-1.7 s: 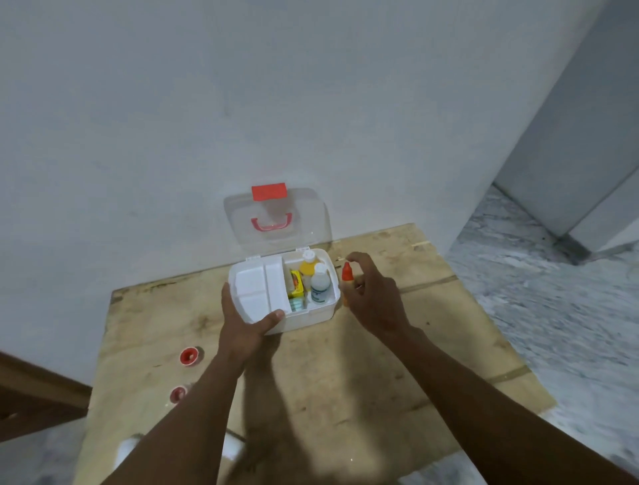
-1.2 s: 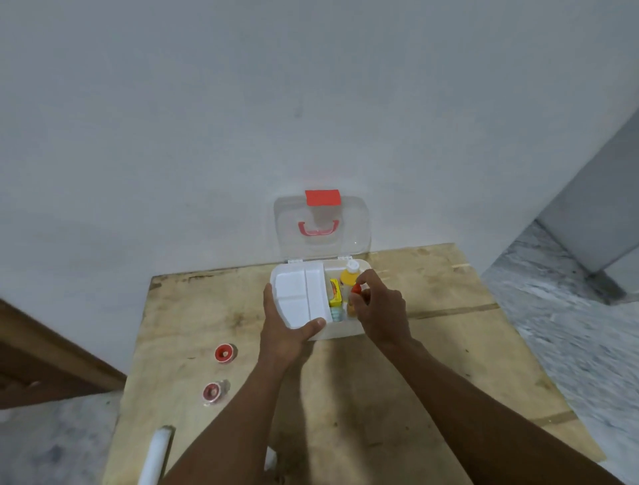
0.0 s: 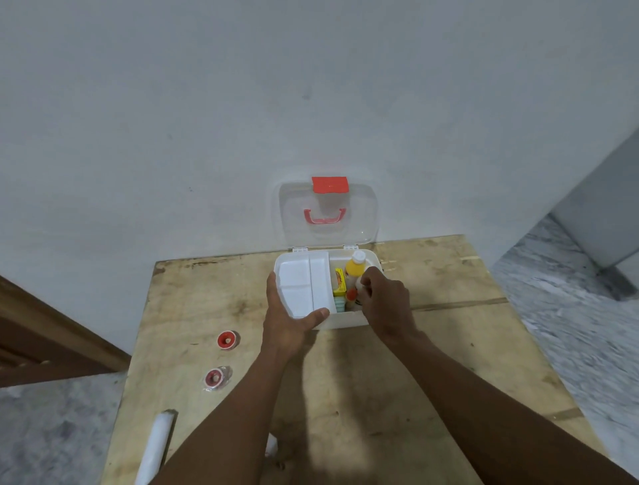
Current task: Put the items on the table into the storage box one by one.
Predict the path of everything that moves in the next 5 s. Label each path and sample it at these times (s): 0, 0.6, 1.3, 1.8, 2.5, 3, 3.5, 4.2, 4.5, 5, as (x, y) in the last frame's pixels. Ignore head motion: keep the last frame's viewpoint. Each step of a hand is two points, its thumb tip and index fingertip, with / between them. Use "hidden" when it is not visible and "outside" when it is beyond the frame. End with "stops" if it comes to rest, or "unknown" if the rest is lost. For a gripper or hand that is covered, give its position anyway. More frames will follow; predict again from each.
white storage box with clear hinged lid: (327, 287) (335, 287) (339, 289) (342, 290) (337, 289) (339, 293) (338, 286) stops
white gauze roll: (272, 445) (272, 445) (272, 445) (272, 445) (232, 436) (287, 375) (306, 248) (331, 251) (364, 272) (359, 260)
white gauze roll: hidden hidden outside outside (217, 469) (273, 362) (328, 256) (358, 271) (388, 288) (380, 297)
left hand: (330, 308)/(288, 270) (332, 311)/(293, 274) (324, 332)/(275, 319) (269, 424)/(181, 477) (252, 441)/(209, 442) (280, 394)/(258, 364) (313, 259)/(299, 241) (341, 266)/(341, 268) (371, 286)/(366, 289) (363, 258)/(362, 267)
right hand: (363, 286)/(366, 286) (358, 325)/(361, 257) (354, 317)/(371, 252) (354, 320)/(369, 254) (350, 317)/(359, 259) (356, 320)/(370, 254) (350, 319)/(367, 255) (369, 317)/(368, 252) stops

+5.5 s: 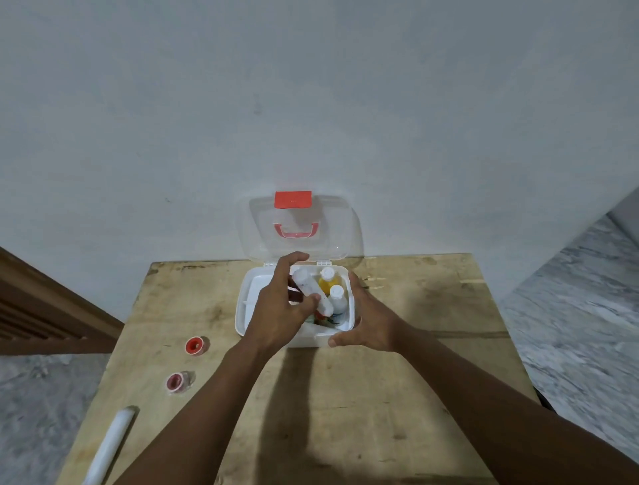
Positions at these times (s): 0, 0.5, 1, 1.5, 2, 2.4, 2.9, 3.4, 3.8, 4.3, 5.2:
white storage box with clear hinged lid: (296, 304) (295, 303) (295, 302) (299, 303) (300, 310) (283, 319) (294, 312) (301, 307) (298, 304) stops
white gauze roll: (313, 292) (327, 324) (333, 327) (318, 322) stops
white gauze roll: (109, 446) (109, 446) (109, 446) (109, 446) (119, 422) (130, 419) (182, 337) (274, 285) (285, 293) (287, 298) (287, 302)
left hand: (318, 295)/(310, 262) (320, 314)/(317, 305) (321, 314)/(323, 317) (253, 339)/(253, 320) (141, 447)/(133, 411) (116, 448)/(121, 403) (194, 352)/(176, 316) (282, 302)/(276, 266) (286, 307)/(283, 276) (296, 314)/(286, 283) (196, 373)/(174, 348)
right hand: (321, 341)/(335, 267) (323, 340)/(336, 267) (326, 341)/(333, 269) (318, 337)/(343, 267) (317, 340)/(329, 273) (294, 368)/(322, 278) (321, 345)/(333, 279) (317, 348)/(340, 271) (314, 342)/(337, 266) (316, 340)/(337, 268) (315, 345)/(332, 269)

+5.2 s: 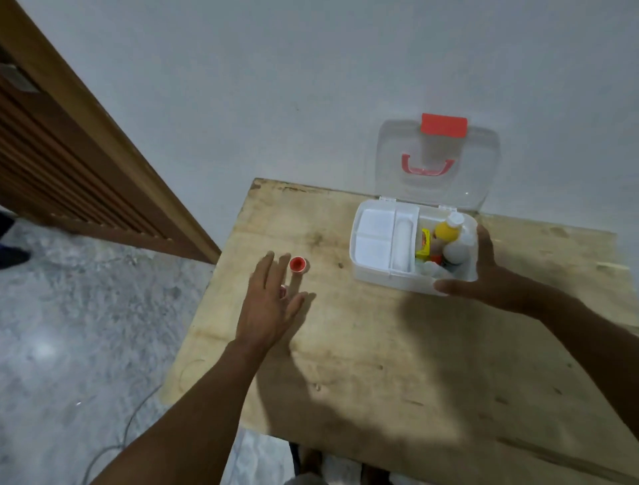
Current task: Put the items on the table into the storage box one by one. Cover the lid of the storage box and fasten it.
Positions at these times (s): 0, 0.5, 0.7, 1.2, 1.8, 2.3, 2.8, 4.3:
red and white tape roll: (299, 264) (304, 255) (313, 234) (382, 210) stops
red tape roll in clear wrap: (283, 292) hidden hidden hidden hidden (367, 233) (372, 246) (372, 246)
left hand: (306, 289)/(282, 262) (312, 262)/(308, 253) (316, 236)/(311, 223) (382, 211)/(385, 197) (393, 206)/(379, 188) (386, 235)/(368, 186) (409, 274)/(382, 213) (402, 270)/(366, 229)
right hand: (433, 291)/(463, 217) (435, 287)/(481, 228) (428, 288)/(459, 225) (425, 284)/(456, 223) (431, 274)/(478, 217) (437, 277)/(468, 212) (425, 285)/(444, 239) (442, 215)/(449, 216)

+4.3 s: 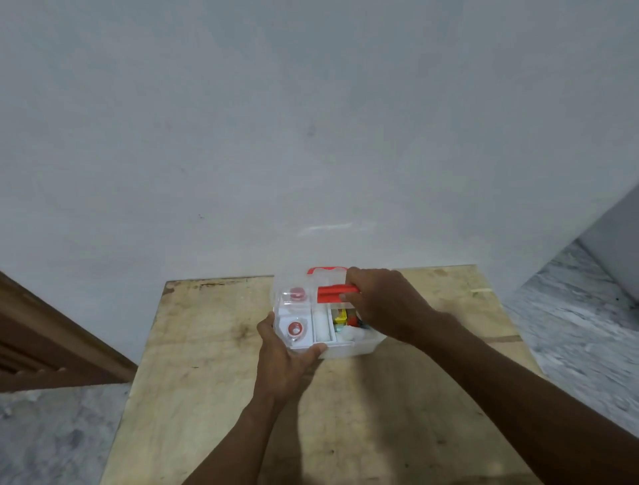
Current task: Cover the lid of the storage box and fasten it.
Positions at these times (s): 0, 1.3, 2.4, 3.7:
white storage box with clear hinged lid: (327, 318) (331, 319) (329, 311) (326, 279)
left hand: (326, 346)/(286, 315) (328, 350)/(291, 296) (329, 341)/(288, 303) (331, 290)/(291, 267)
right hand: (344, 291)/(351, 289) (346, 356)/(370, 305) (338, 341)/(368, 304) (331, 307)/(359, 264)

